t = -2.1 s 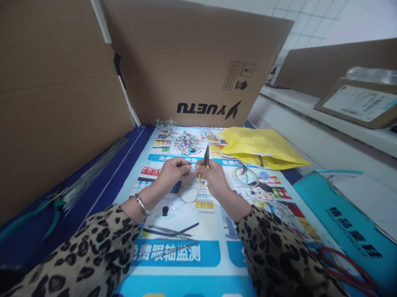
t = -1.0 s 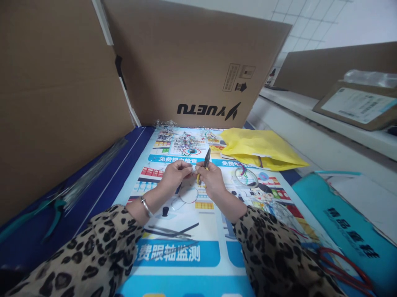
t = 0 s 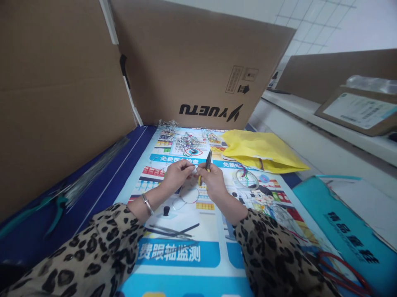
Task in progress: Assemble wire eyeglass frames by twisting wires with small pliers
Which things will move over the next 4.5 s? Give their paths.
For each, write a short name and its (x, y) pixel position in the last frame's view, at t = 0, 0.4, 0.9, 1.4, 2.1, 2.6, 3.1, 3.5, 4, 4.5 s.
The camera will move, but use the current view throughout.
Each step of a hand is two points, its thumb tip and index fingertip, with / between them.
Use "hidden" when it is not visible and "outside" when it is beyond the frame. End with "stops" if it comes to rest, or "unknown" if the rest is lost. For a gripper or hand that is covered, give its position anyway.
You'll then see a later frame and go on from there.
small yellow-handled pliers: (208, 164) (207, 171) (203, 174) stops
left hand: (196, 167)/(195, 169) (186, 158)/(183, 161) (188, 161)/(185, 164) (189, 163)/(186, 165) (188, 164)/(185, 166) (187, 163)/(185, 165) (189, 161)/(185, 164) (188, 159)/(187, 163) (189, 161)/(187, 164) (186, 158)/(183, 161)
right hand: (198, 168)/(200, 166) (204, 172)/(204, 170) (208, 174)/(205, 171) (207, 174)/(204, 172) (207, 173)/(204, 171) (207, 174)/(206, 173) (205, 176)/(206, 178) (201, 179)/(203, 179) (201, 178)/(202, 178) (203, 176)/(204, 175)

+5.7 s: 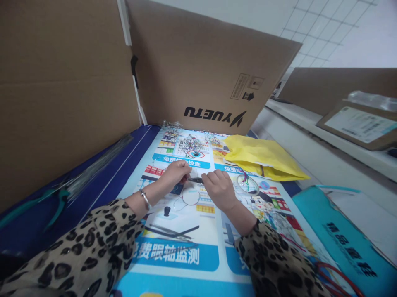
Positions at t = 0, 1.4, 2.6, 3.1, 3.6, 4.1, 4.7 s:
small yellow-handled pliers: (200, 181) (207, 186) (210, 184) (211, 184) (210, 185) stops
left hand: (193, 169)/(189, 173) (197, 175)/(196, 178) (195, 174)/(194, 178) (187, 176)/(191, 177) (186, 178)/(187, 181) stops
right hand: (206, 179)/(204, 179) (202, 190)/(206, 193) (207, 186)/(210, 187) stops

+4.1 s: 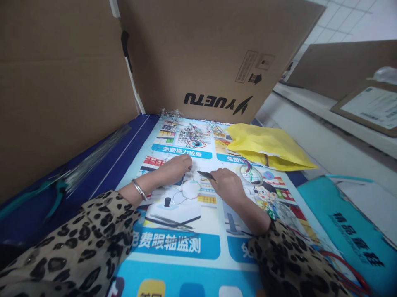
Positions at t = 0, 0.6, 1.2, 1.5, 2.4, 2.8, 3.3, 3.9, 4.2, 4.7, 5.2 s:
small yellow-handled pliers: (210, 177) (209, 177) (208, 179) (208, 179) (209, 179) (210, 180) (210, 183) (207, 188) (207, 187) stops
left hand: (186, 168)/(188, 172) (187, 169)/(188, 172) (188, 169)/(188, 172) (188, 169)/(188, 173) (193, 177)/(195, 177) (191, 174)/(192, 177) stops
right hand: (211, 178)/(213, 179) (211, 179)/(211, 179) (213, 181)/(212, 180) (212, 180)/(211, 181) (210, 180)/(212, 182) (210, 181)/(211, 181) (214, 184)/(213, 184) (217, 191)/(214, 193) stops

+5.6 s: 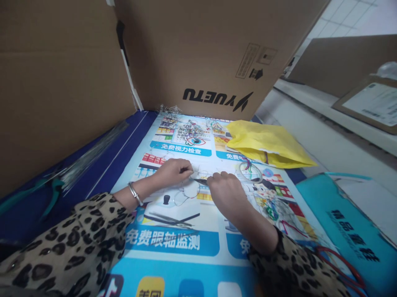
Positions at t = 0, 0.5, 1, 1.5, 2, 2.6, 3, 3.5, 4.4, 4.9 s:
right hand: (215, 186)/(213, 188) (212, 184)/(210, 185) (211, 182)/(209, 183) (211, 182)/(209, 183) (211, 182)/(208, 184) (211, 179)/(211, 179) (208, 179)/(208, 182) stops

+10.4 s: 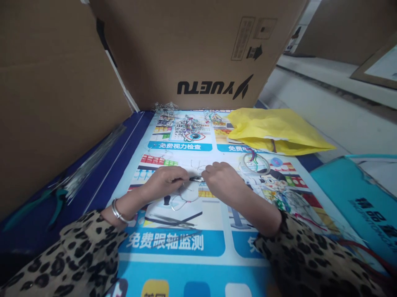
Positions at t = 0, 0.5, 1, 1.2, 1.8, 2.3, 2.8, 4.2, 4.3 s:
small yellow-handled pliers: (200, 178) (201, 178) (205, 174) (208, 174) (200, 193) (203, 189) (207, 185) (204, 176) (205, 181)
left hand: (183, 179)/(188, 182) (185, 184)/(192, 186) (185, 179)/(190, 178) (186, 175)/(189, 175) (185, 171)/(188, 175) stops
right hand: (210, 179)/(209, 182) (211, 179)/(210, 182) (209, 176)/(208, 176) (203, 177)/(205, 177) (192, 198)/(199, 195) (196, 194)/(201, 191) (200, 192)/(205, 186) (198, 180)/(202, 177) (200, 186)/(201, 183)

